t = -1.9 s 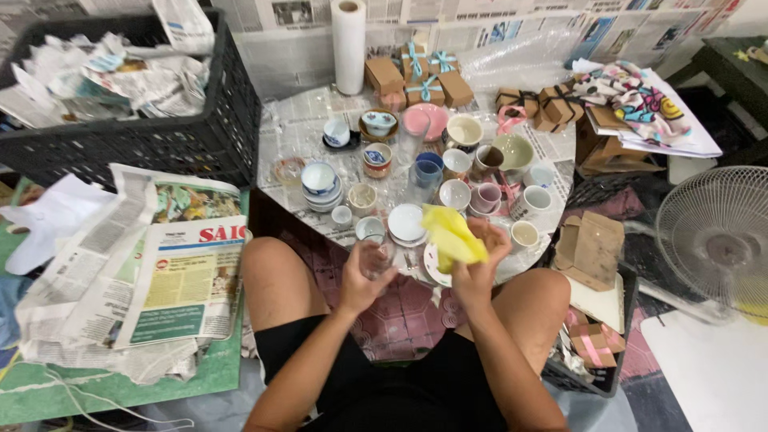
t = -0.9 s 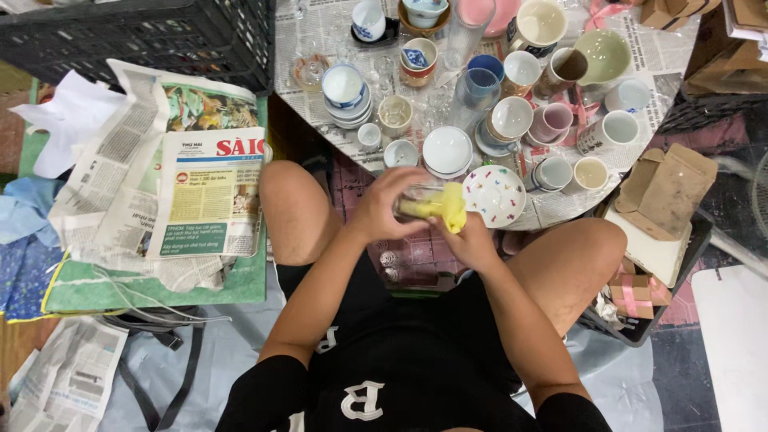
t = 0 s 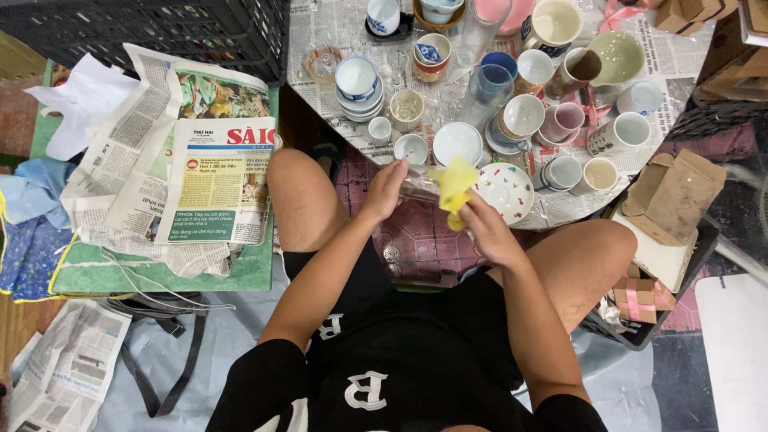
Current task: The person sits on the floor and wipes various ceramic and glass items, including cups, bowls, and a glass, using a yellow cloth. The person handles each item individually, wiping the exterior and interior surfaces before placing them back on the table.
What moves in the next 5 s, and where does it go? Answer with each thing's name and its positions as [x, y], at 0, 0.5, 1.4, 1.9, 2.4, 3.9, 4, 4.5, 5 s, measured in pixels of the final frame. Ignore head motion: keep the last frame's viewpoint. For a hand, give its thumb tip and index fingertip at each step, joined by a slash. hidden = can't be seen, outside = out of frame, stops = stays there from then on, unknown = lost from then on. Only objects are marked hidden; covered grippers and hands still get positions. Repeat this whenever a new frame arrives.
yellow cloth: [454, 187] [462, 191] [536, 174] [449, 197] [461, 186] [460, 242] [464, 232] [468, 221] [428, 219]
clear drinking glass: [422, 184] [427, 185] [422, 162] [424, 177] [413, 184] [449, 194] [452, 190] hidden hidden
left hand: [403, 161]/[414, 173] [416, 182]/[414, 173] [394, 177]/[396, 155] [435, 211]/[434, 172] [411, 203]/[431, 173] [453, 227]/[463, 208] [453, 239]/[462, 211] [456, 248]/[460, 202] [435, 207]/[453, 194]
right hand: [463, 207]/[454, 205] [451, 205]/[451, 203] [545, 188]/[527, 180] [446, 214]/[442, 195] [467, 196]/[457, 186] [503, 192]/[502, 180] [506, 186]/[501, 183] [504, 170]/[505, 166] [462, 201]/[456, 177]

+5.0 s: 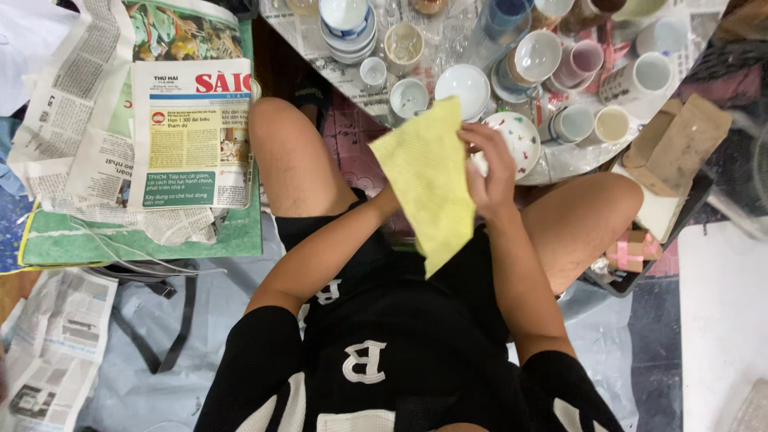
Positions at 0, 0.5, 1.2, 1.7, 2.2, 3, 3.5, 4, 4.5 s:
yellow cloth: [430, 180] [429, 158] [418, 157] [436, 177] [421, 210] [433, 154] [465, 156] [464, 161] [449, 159]
clear drinking glass: hidden hidden [406, 135] [429, 141] [422, 157] [428, 157] [431, 156] [431, 155] hidden
left hand: [436, 165]/[455, 150] [429, 144]/[443, 132] [428, 143]/[432, 130] [444, 163]/[440, 133] [440, 170]/[437, 144] [420, 148]/[426, 129] [435, 185]/[439, 130] [441, 176]/[431, 128] [432, 152]/[439, 130]
right hand: [467, 160]/[463, 133] [454, 162]/[454, 131] [425, 196]/[451, 134] [439, 196]/[444, 154] [430, 208]/[422, 179] [438, 170]/[460, 142] [482, 153]/[472, 141] [480, 153]/[481, 141] [453, 177]/[468, 152]

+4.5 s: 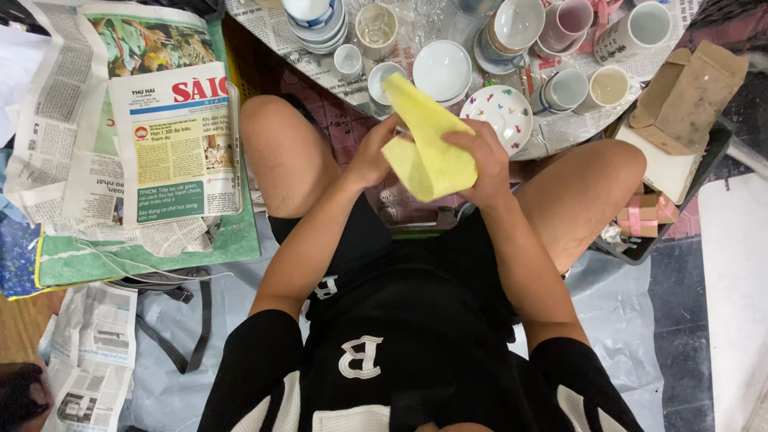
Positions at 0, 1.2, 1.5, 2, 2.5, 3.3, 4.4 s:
yellow cloth: [428, 144] [449, 134] [443, 149] [464, 124] [465, 131] [472, 118] [472, 127]
clear drinking glass: hidden [414, 138] [420, 137] [430, 136] [427, 128] [438, 132] [434, 135]
left hand: [414, 137]/[422, 112] [417, 145]/[418, 129] [410, 134]/[418, 139] [430, 167]/[422, 107] [409, 134]/[422, 102] [431, 161]/[425, 99] [424, 154]/[423, 104]
right hand: [435, 162]/[448, 135] [469, 138]/[472, 120] [450, 148]/[465, 128] [482, 137]/[482, 116] [463, 138]/[486, 113] [495, 127]/[492, 108] [467, 136]/[489, 116]

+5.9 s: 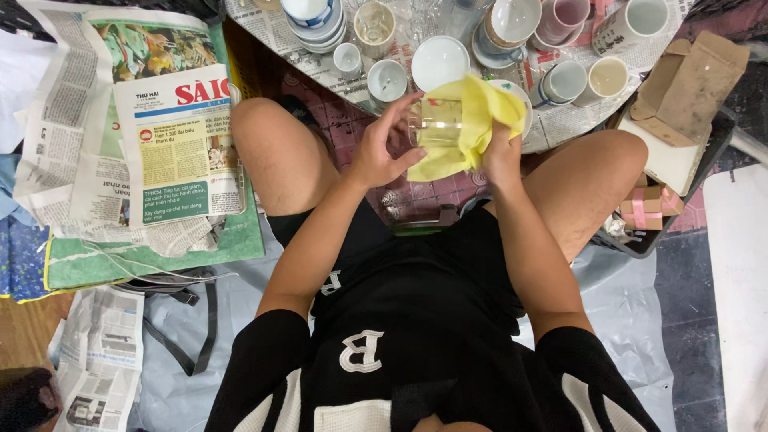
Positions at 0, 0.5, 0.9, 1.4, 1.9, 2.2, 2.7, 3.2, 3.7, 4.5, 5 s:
yellow cloth: [470, 122] [408, 168] [419, 159] [426, 141] [420, 180] [430, 208] [429, 147] [425, 129] [449, 155] [475, 152] [425, 188]
clear drinking glass: [437, 124] [413, 134] [408, 138] [406, 137] [406, 147] [400, 153] [408, 135] [412, 136] [417, 137] [430, 153] hidden
left hand: [426, 152]/[415, 94] [426, 165]/[425, 122] [426, 155]/[421, 116] [428, 154]/[404, 133] [425, 161]/[414, 138] [393, 173]/[418, 135] [399, 134]/[403, 118] [391, 118]/[405, 101] [413, 153]/[404, 110] [410, 144]/[421, 124] [433, 161]/[435, 143]
right hand: [499, 113]/[491, 97] [410, 178]/[416, 145] [410, 174]/[417, 132] [416, 163]/[435, 119] [417, 193]/[410, 153] [449, 187]/[413, 166] [421, 173]/[430, 130] [432, 140]/[446, 118] [474, 119]/[463, 111] [491, 119]/[472, 113] [427, 201]/[425, 130]

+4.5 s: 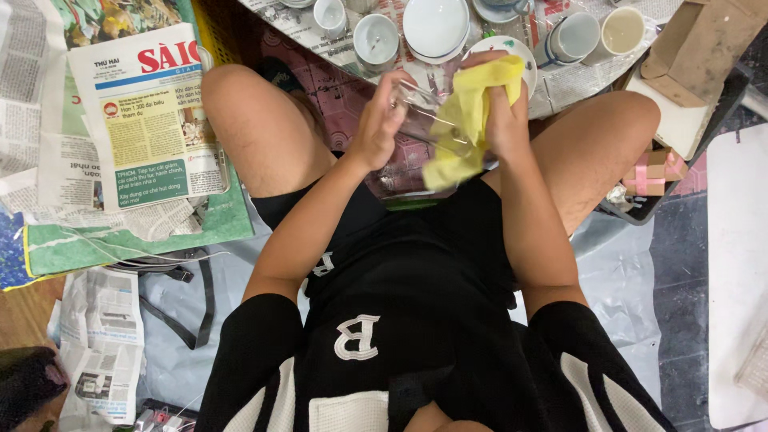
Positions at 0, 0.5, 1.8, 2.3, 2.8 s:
yellow cloth: [473, 114] [417, 157] [419, 156] [406, 138] [401, 125]
clear drinking glass: [422, 115] hidden [392, 125] [392, 108] [385, 88]
left hand: [400, 107]/[412, 82] [427, 125]/[429, 103] [382, 144]/[411, 106] [403, 122]/[405, 87] [371, 86]/[383, 64]
right hand: [492, 74]/[470, 68] [420, 172]/[417, 90] [426, 172]/[389, 155] [406, 163]/[403, 120] [402, 123]/[409, 76]

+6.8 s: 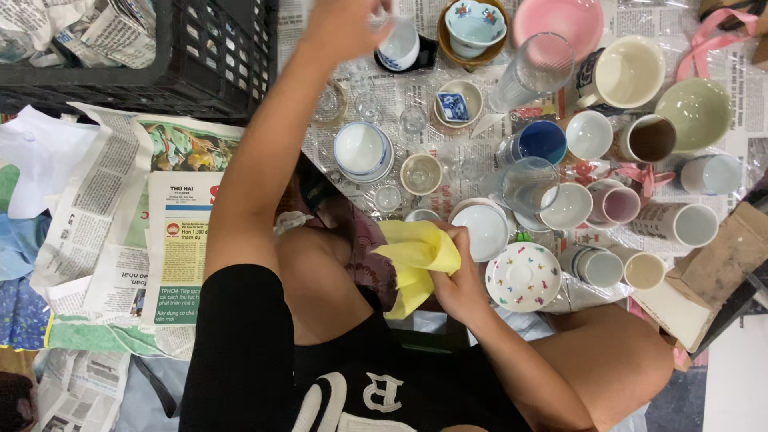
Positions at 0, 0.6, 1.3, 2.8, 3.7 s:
yellow cloth: [414, 260] [405, 253] [462, 276] [428, 309] [436, 312]
blue and white ceramic teacup: [398, 46] outside [376, 325] [418, 295] [444, 290]
left hand: [389, 23]/[379, 8] [398, 5]/outside [380, 337]/[373, 289] [419, 299]/[427, 276] [420, 304]/[440, 276]
right hand: [428, 258]/[438, 242] [423, 246]/[414, 224] [485, 286]/[489, 278] [414, 315]/[412, 300] [435, 306]/[431, 295]

